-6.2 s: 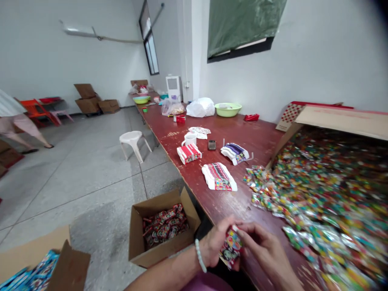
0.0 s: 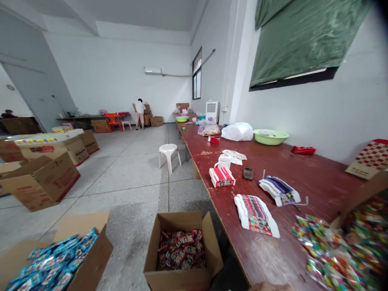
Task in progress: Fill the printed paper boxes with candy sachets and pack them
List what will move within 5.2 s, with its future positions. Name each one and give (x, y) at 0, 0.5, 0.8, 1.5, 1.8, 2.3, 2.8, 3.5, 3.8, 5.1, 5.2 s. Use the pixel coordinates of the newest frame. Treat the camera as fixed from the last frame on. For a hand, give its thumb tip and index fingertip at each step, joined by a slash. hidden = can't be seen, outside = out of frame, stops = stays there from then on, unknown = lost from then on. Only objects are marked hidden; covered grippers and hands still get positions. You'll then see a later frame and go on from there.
colorful printed paper box: hidden hidden hidden (289, 286) (276, 278) (265, 269) (275, 285) outside outside hidden hidden

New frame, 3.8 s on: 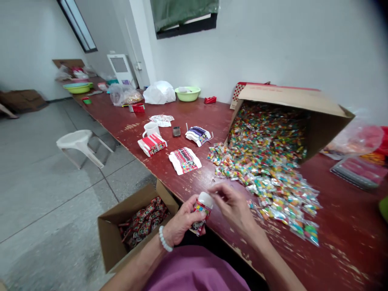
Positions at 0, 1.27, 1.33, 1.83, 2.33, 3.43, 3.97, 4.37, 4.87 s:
colorful printed paper box: hidden hidden hidden hidden hidden (188, 166) (196, 179) (198, 180) (190, 205)
left hand: (208, 211)/(209, 204) (203, 204)/(205, 208) unknown

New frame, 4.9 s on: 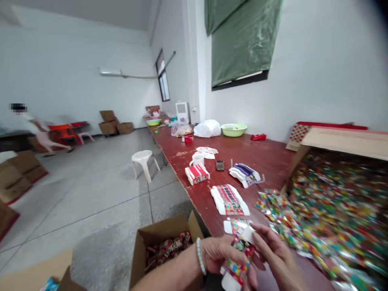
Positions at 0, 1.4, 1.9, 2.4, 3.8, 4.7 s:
colorful printed paper box: (239, 259) (256, 262) (255, 275) (255, 284) (262, 273) (260, 262)
left hand: (241, 259)/(258, 270) (266, 277)/(255, 241) (256, 263)/(260, 262) (262, 262)/(253, 236) (271, 253)/(269, 247) (262, 258)/(248, 242)

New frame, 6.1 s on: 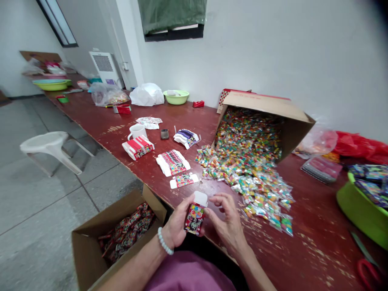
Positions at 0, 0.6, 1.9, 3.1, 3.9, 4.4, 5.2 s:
colorful printed paper box: (184, 179) (184, 179) (184, 179) (184, 179) (190, 196) (198, 227) (203, 215)
left hand: (196, 194)/(206, 201) (195, 197)/(206, 201) (198, 201)/(206, 202) (142, 195)/(141, 189) (191, 195)/(185, 194) (203, 237)/(209, 241) (205, 214)/(198, 196)
right hand: (208, 208)/(209, 201) (204, 208)/(202, 211) (201, 210)/(201, 214) (202, 206)/(208, 191) (206, 198)/(208, 190) unknown

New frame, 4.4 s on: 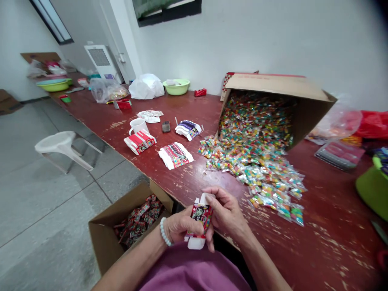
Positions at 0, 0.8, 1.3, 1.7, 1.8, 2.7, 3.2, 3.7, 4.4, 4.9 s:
colorful printed paper box: (200, 220) (205, 207) (204, 217) (205, 216) (204, 218) (201, 216) (200, 212) (201, 198) (196, 188) (201, 193)
clear candy sachet: hidden hidden hidden hidden hidden hidden hidden hidden (235, 200) (215, 196)
left hand: (205, 230)/(212, 233) (208, 206)/(200, 188) (206, 201)/(207, 198) (208, 198)/(203, 191) (206, 194)/(210, 196) (203, 191)/(212, 189) (207, 194)/(212, 188) (200, 179)/(204, 178) (201, 184)/(193, 174) (194, 185)/(192, 178)

